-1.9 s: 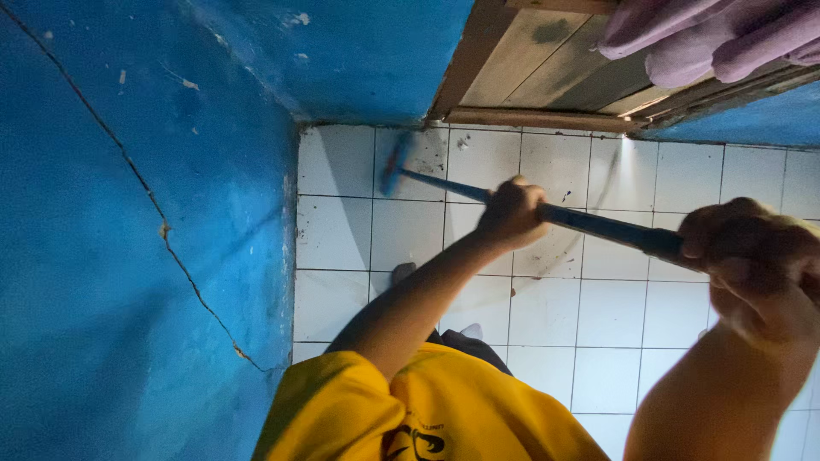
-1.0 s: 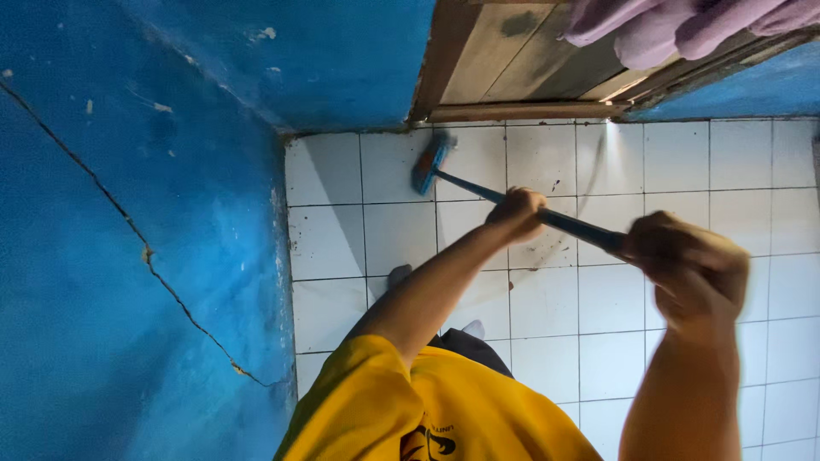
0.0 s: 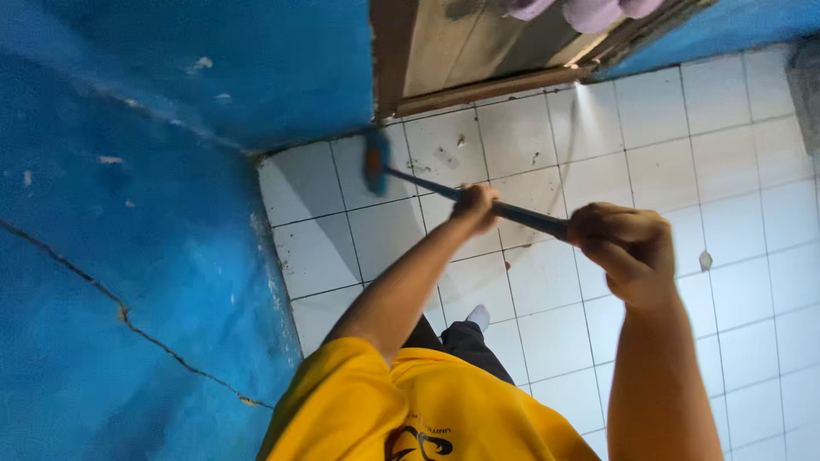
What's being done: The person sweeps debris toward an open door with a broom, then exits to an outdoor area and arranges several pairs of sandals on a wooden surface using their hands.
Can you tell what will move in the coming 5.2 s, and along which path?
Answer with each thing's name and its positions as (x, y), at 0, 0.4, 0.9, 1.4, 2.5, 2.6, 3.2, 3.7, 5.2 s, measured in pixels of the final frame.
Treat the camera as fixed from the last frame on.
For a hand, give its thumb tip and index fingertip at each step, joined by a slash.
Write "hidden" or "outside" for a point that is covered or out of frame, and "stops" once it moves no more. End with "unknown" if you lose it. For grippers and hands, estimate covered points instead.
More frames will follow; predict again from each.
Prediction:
long-handled broom with blue head: (448, 192) (503, 217) (353, 228) (502, 230) (465, 252) (501, 263) (442, 331) (502, 388) (511, 370)
left hand: (493, 208)/(495, 210) (575, 257)/(563, 250) (405, 245)/(395, 240) (550, 261)/(546, 255) (510, 265)/(506, 263) (547, 282)/(539, 273) (498, 327)/(479, 315) (550, 371)/(534, 367) (558, 352)/(533, 354)
right hand: (588, 246)/(594, 255) (779, 371)/(788, 381) (467, 270)/(472, 277) (640, 340)/(667, 345) (604, 330)/(599, 331) (645, 362)/(650, 372) (616, 379)/(613, 378) outside outside

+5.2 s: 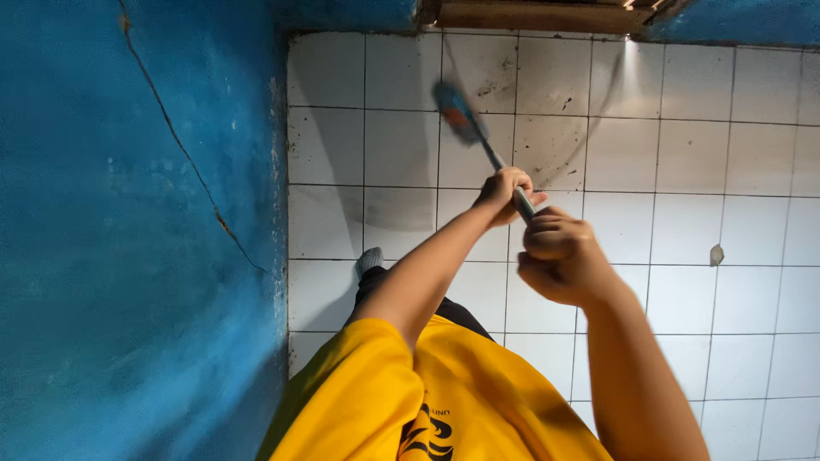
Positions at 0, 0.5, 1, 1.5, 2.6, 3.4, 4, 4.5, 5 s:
long-handled broom with blue head: (497, 164) (419, 164) (380, 91) outside outside outside (474, 57) (611, 73) (594, 204)
left hand: (549, 200)/(522, 201) (490, 184)/(484, 179) (447, 111)/(428, 122) (572, 59)/(546, 68) (411, 62)/(406, 61) (636, 94)/(631, 91) (496, 142)/(489, 134) (606, 176)/(584, 168) (604, 307)/(598, 295)
right hand: (533, 258)/(554, 261) (610, 228)/(627, 239) (500, 65)/(503, 67) outside outside (736, 4)/(737, 11) (619, 92)/(609, 106) (689, 91)/(710, 117) (694, 458)/outside

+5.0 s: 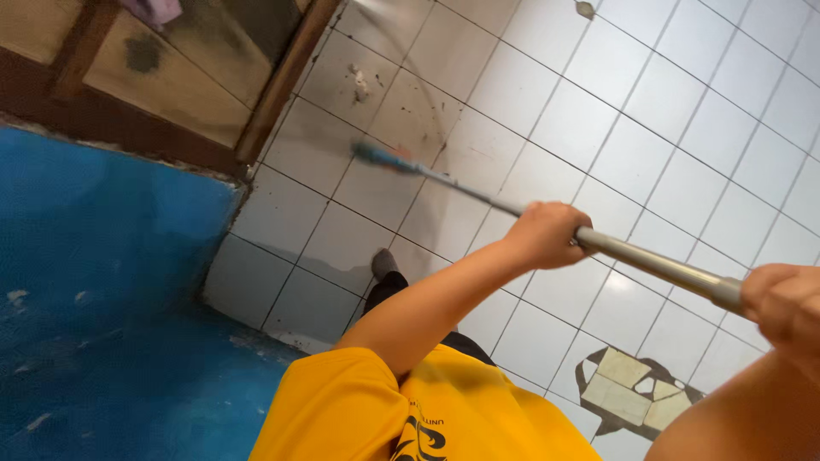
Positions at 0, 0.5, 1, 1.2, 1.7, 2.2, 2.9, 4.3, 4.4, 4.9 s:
long-handled broom with blue head: (505, 207) (523, 280) (541, 293) (518, 334) (492, 325) (550, 273) (618, 340) (746, 304) (719, 262) (726, 187)
left hand: (599, 248)/(585, 241) (542, 303)/(542, 298) (567, 308)/(553, 299) (549, 328)/(549, 318) (537, 313)/(525, 313) (575, 313)/(583, 302) (599, 365)/(602, 363) (707, 348)/(705, 345) (687, 307)/(674, 303) (716, 259)/(709, 237)
right hand: (784, 336)/(811, 348) (635, 418)/(672, 431) (686, 446)/outside (760, 451)/outside (640, 371)/(666, 404) (715, 450)/outside outside outside outside outside

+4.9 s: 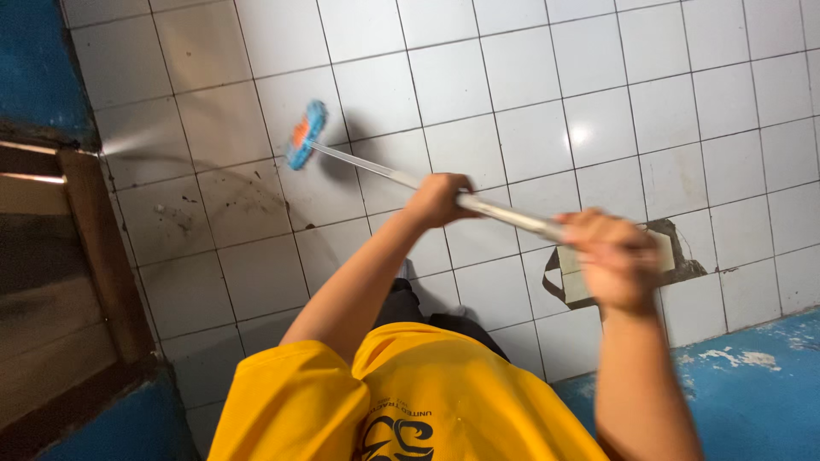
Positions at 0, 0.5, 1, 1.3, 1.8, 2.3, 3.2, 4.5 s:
long-handled broom with blue head: (407, 181) (525, 158) (440, 108) (447, 86) outside outside outside outside
left hand: (481, 217)/(468, 195) (589, 182)/(584, 181) (477, 126)/(468, 133) (480, 102)/(485, 102) outside outside outside outside
right hand: (601, 248)/(606, 263) (702, 172)/(719, 181) (573, 129)/(597, 121) (607, 70)/(627, 79) outside outside outside outside

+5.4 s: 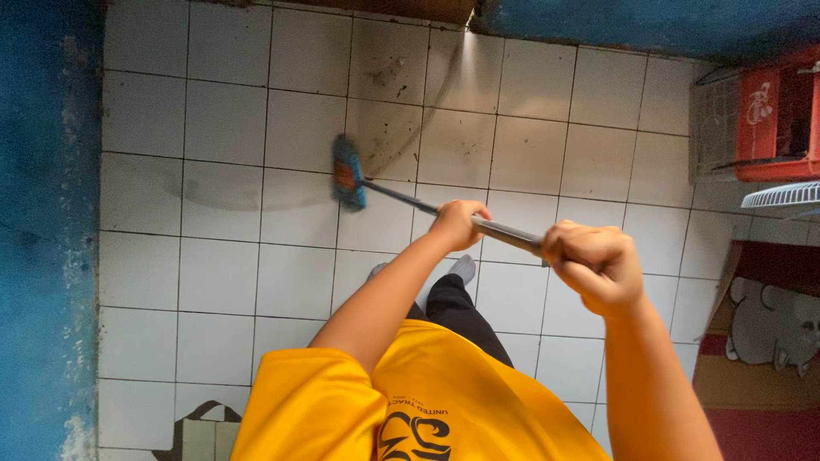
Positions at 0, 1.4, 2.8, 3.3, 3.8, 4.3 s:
long-handled broom with blue head: (430, 210) (345, 107) (584, 137) (455, 216) (581, 204) (439, 167)
left hand: (482, 230)/(485, 222) (399, 111)/(393, 114) (618, 201)/(634, 182) (490, 248)/(480, 233) (621, 245)/(591, 243) (512, 200)/(495, 196)
right hand: (567, 267)/(588, 273) (449, 80)/(473, 80) outside (597, 260)/(597, 277) (670, 324)/(695, 326) (676, 264)/(688, 275)

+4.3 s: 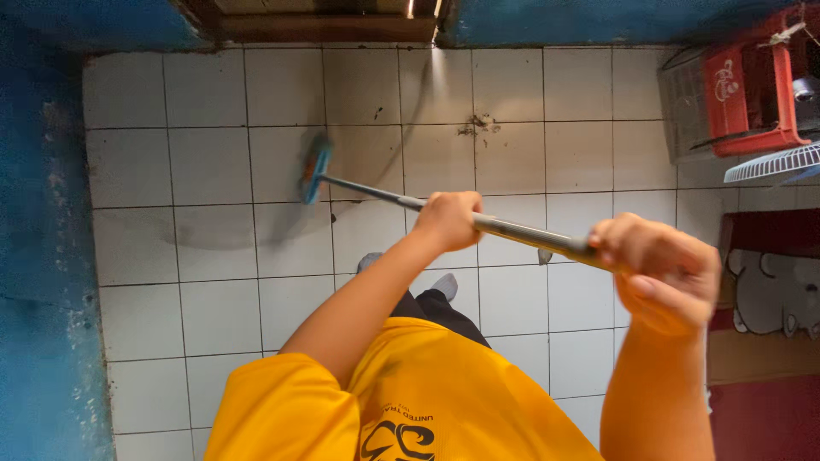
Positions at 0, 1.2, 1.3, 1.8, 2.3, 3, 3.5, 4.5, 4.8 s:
long-handled broom with blue head: (413, 204) (413, 158) (364, 158) (293, 215) (478, 219) (392, 300) (497, 298) (527, 328) (646, 312)
left hand: (490, 222)/(474, 219) (488, 211)/(496, 191) (441, 205)/(450, 183) (363, 240)/(360, 229) (527, 248)/(532, 243) (442, 291)/(432, 276) (548, 297)/(551, 294) (564, 326)/(553, 317) (663, 296)/(650, 299)
right hand: (640, 285)/(655, 292) (609, 299)/(635, 304) (547, 259)/(564, 260) (375, 243)/(398, 250) (557, 322)/(580, 326) (517, 323)/(534, 329) (619, 391)/(665, 404) (702, 364)/(710, 386) (813, 397)/outside

